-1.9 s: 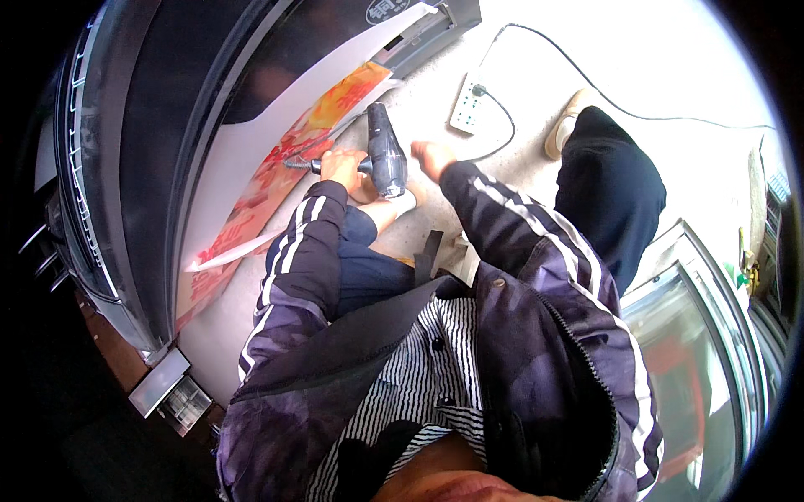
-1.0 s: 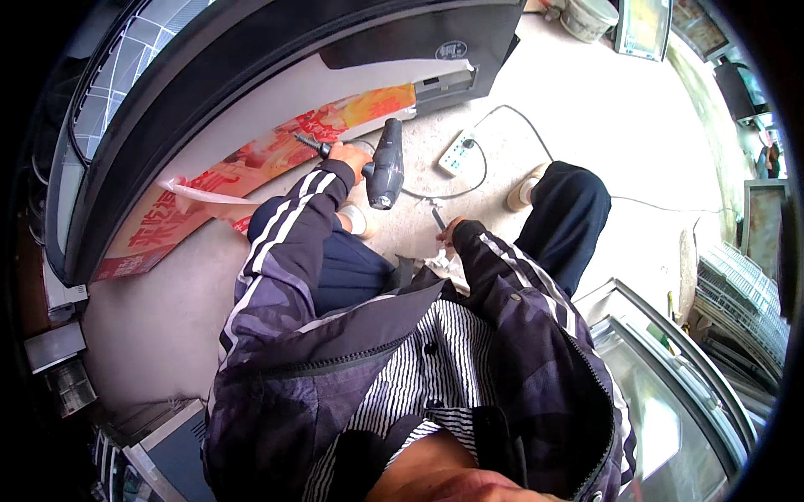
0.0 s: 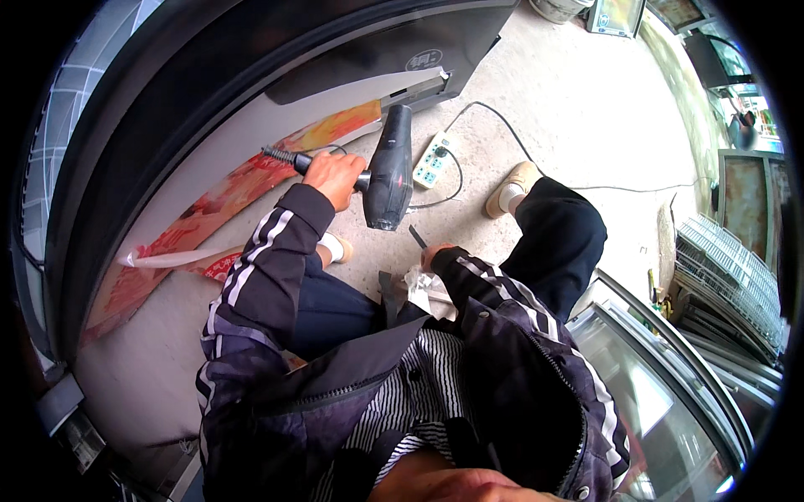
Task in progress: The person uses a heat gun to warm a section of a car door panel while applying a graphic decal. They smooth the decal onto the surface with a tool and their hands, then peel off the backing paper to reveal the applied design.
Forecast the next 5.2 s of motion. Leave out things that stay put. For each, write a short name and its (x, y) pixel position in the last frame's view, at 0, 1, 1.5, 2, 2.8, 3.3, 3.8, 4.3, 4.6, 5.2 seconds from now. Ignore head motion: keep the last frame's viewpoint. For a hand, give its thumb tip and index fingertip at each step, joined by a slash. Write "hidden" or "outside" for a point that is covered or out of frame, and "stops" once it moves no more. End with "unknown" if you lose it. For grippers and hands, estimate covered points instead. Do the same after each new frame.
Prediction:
black hair dryer: (388, 173) (410, 148) (415, 150) (415, 149) (403, 150) stops
left hand: (348, 183)/(357, 170) (371, 164)/(382, 148) (376, 161)/(388, 148) (376, 162)/(390, 145) (361, 165)/(376, 146) (362, 165)/(377, 145) unknown
right hand: (422, 268)/(430, 264) (448, 79)/(452, 81) (447, 80)/(450, 83) (454, 87)/(450, 92) (432, 85)/(441, 86) (436, 79)/(442, 80) (435, 91)/(440, 90) (434, 80)/(443, 80) stops

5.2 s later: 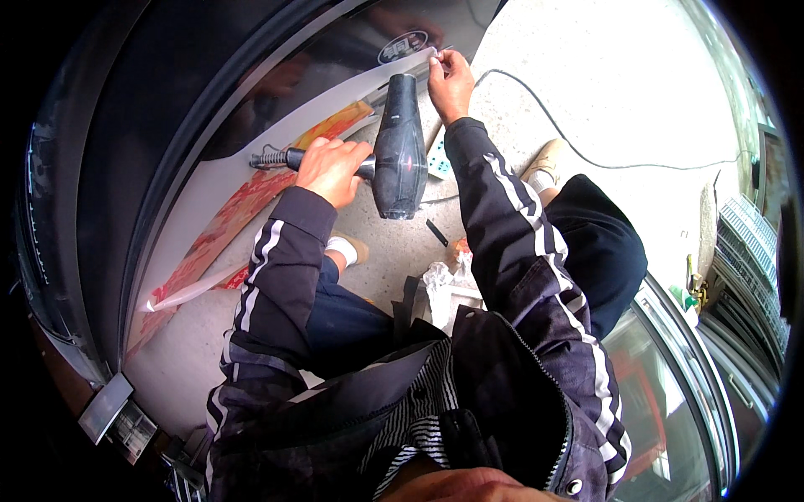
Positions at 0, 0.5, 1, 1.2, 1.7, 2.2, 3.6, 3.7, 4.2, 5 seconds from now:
black hair dryer: (400, 154) (400, 154) (398, 155) (399, 155) (399, 155) (396, 159) (388, 158) (385, 160) (378, 161) (367, 177)
translucent white decal strip: (404, 64) (405, 63) (403, 65) (405, 65) (408, 64) (409, 65) (399, 67) (400, 67) (400, 71) (394, 79)
left hand: (355, 177)/(367, 155) (355, 178)/(368, 154) (355, 177)/(366, 154) (355, 177)/(366, 154) (355, 177)/(367, 154) (352, 181)/(364, 158) (345, 183)/(357, 159) (344, 184)/(356, 160) (338, 188)/(348, 164) (330, 205)/(337, 182)
right hand: (433, 60)/(439, 58) (431, 53)/(444, 50) (428, 57)/(432, 56) (428, 59)/(432, 58) (423, 70)/(427, 68) (418, 67)/(438, 64) (412, 87)/(415, 85) (411, 89)/(414, 87) (410, 100)/(416, 98) (408, 114)/(414, 112)

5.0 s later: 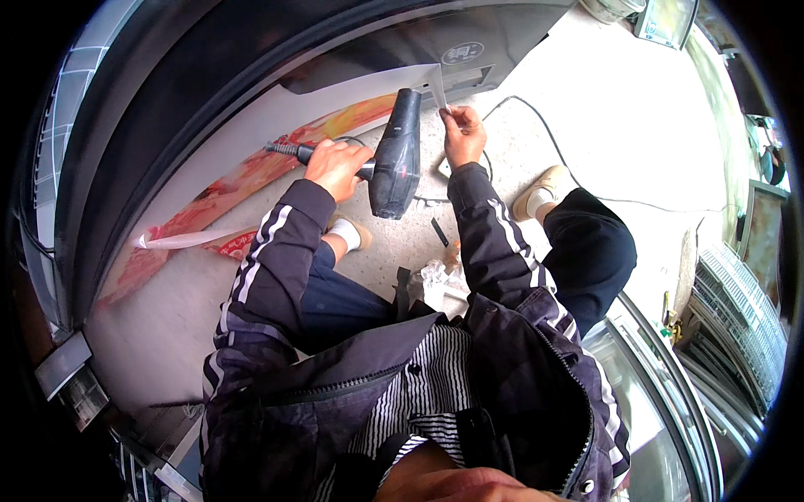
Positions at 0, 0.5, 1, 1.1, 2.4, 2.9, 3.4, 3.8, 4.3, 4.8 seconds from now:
black hair dryer: (396, 159) (395, 161) (389, 160) (388, 160) (381, 160) (377, 160) (375, 160) (373, 163) (364, 166) (355, 177)
translucent white decal strip: (436, 80) (428, 84) (424, 86) (422, 89) (412, 96) (406, 99) (402, 105) (398, 110) (391, 115) (378, 115)
left hand: (354, 179)/(368, 157) (355, 180)/(367, 160) (354, 179)/(362, 161) (353, 180)/(360, 160) (349, 180)/(354, 161) (341, 182)/(350, 160) (338, 182)/(347, 158) (337, 185)/(345, 162) (328, 188)/(336, 165) (321, 202)/(327, 177)
right hand: (442, 113)/(447, 113) (437, 123)/(442, 123) (434, 131)/(439, 132) (433, 135)/(438, 137) (423, 153)/(428, 155) (417, 164)/(421, 164) (414, 172)/(418, 173) (413, 179)/(417, 179) (408, 189)/(412, 189) (397, 191)/(395, 185)

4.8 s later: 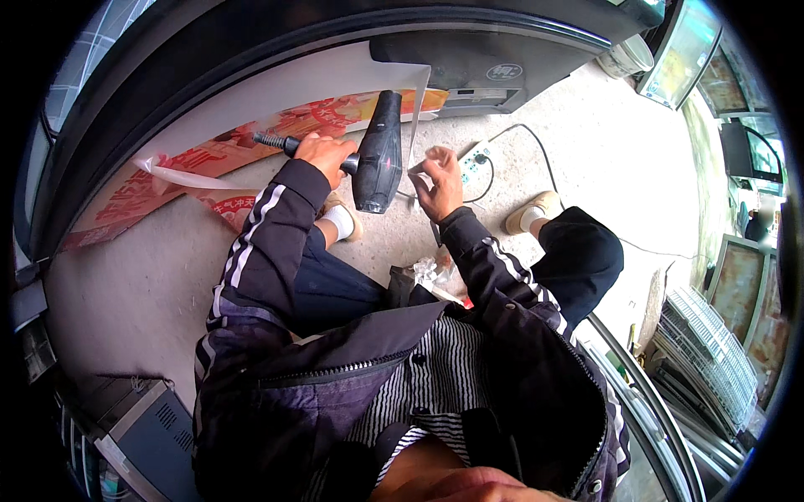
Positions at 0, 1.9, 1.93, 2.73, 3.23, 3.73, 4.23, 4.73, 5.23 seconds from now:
translucent white decal strip: (417, 104) (423, 91) (422, 91) (424, 87) (433, 85) (426, 87) (420, 93) (413, 89) (413, 88)
left hand: (339, 174)/(351, 151) (334, 181)/(344, 160) (333, 182)/(343, 160) (336, 180)/(346, 159) (335, 179)/(347, 157) (339, 177)/(351, 155) (342, 178)/(356, 152) (329, 191)/(344, 165) (339, 174)/(351, 150)
right hand: (418, 177)/(417, 171) (414, 116)/(424, 118) (412, 117)/(422, 119) (436, 87)/(438, 91) (429, 85)/(440, 88) (428, 84)/(432, 90) (422, 90)/(428, 98) (413, 95)/(420, 103) (415, 106)/(421, 111)

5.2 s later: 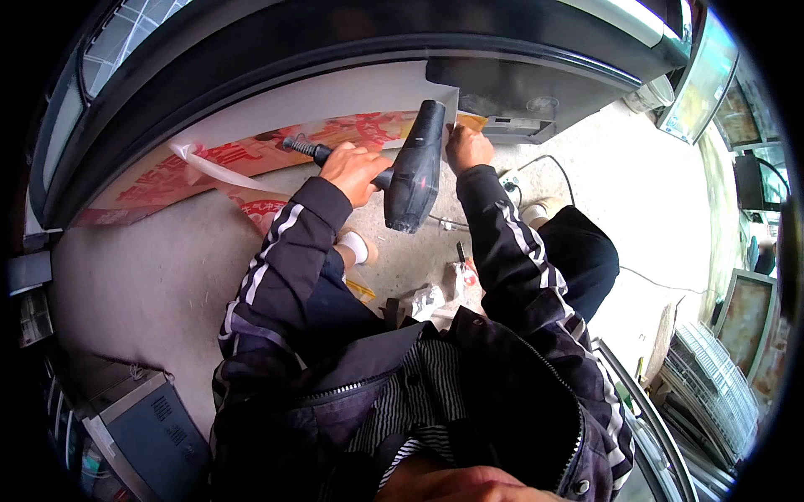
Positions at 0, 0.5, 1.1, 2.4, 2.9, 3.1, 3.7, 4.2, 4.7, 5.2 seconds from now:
black hair dryer: (413, 172) (400, 169) (381, 174) (383, 172) (381, 172) (380, 171) (378, 171) (374, 173) (376, 167) (371, 163)
translucent white decal strip: (450, 110) (438, 124) (427, 137) (440, 96) (427, 99) (430, 93) (431, 96) (425, 98) (427, 98) (417, 106)
left hand: (374, 186)/(388, 164) (360, 185)/(375, 162) (344, 188)/(356, 168) (339, 187)/(354, 166) (338, 190)/(355, 165) (337, 189)/(353, 165) (334, 189)/(350, 165) (330, 192)/(346, 168) (326, 184)/(344, 162) (323, 176)/(338, 156)
right hand: (451, 128)/(455, 133) (439, 142)/(442, 148) (435, 176)/(436, 179) (448, 97)/(453, 97) (428, 109)/(437, 108) (431, 100)/(449, 105) (429, 101)/(435, 108) (418, 97)/(430, 97) (424, 99)/(424, 93) (418, 102)/(417, 98)

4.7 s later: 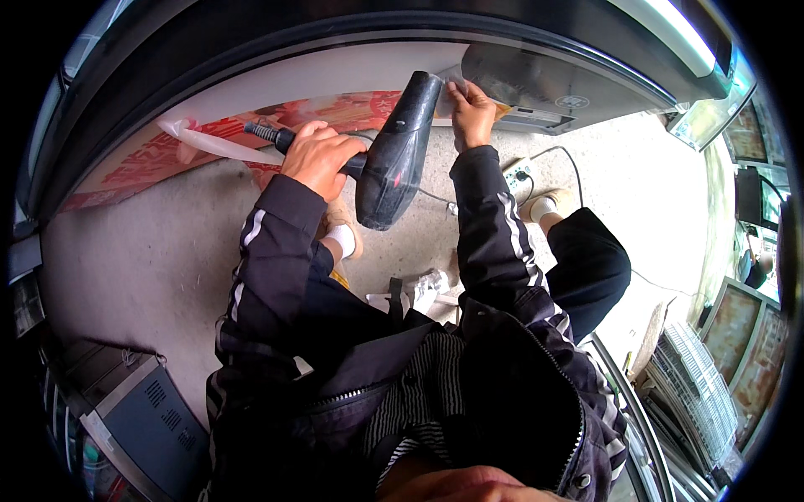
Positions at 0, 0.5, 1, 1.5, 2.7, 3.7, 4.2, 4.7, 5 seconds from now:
black hair dryer: (394, 156) (390, 151) (381, 144) (380, 143) (396, 158) (429, 174) (437, 167) stops
translucent white decal strip: (450, 83) (441, 92) (438, 93) (443, 99) hidden hidden hidden hidden hidden
left hand: (338, 172)/(359, 148) (335, 163)/(353, 142) (325, 157)/(343, 136) (323, 158)/(342, 136) (333, 172)/(353, 149) (383, 175)/(404, 163) (394, 168)/(411, 160) stops
right hand: (447, 84)/(447, 77) (444, 88)/(442, 83) (448, 101)/(450, 92) (458, 118)/(456, 98) (444, 265)/(453, 259) (508, 118)/(511, 110) (502, 109)/(505, 111) (493, 115)/(502, 113) (496, 114)/(501, 113)

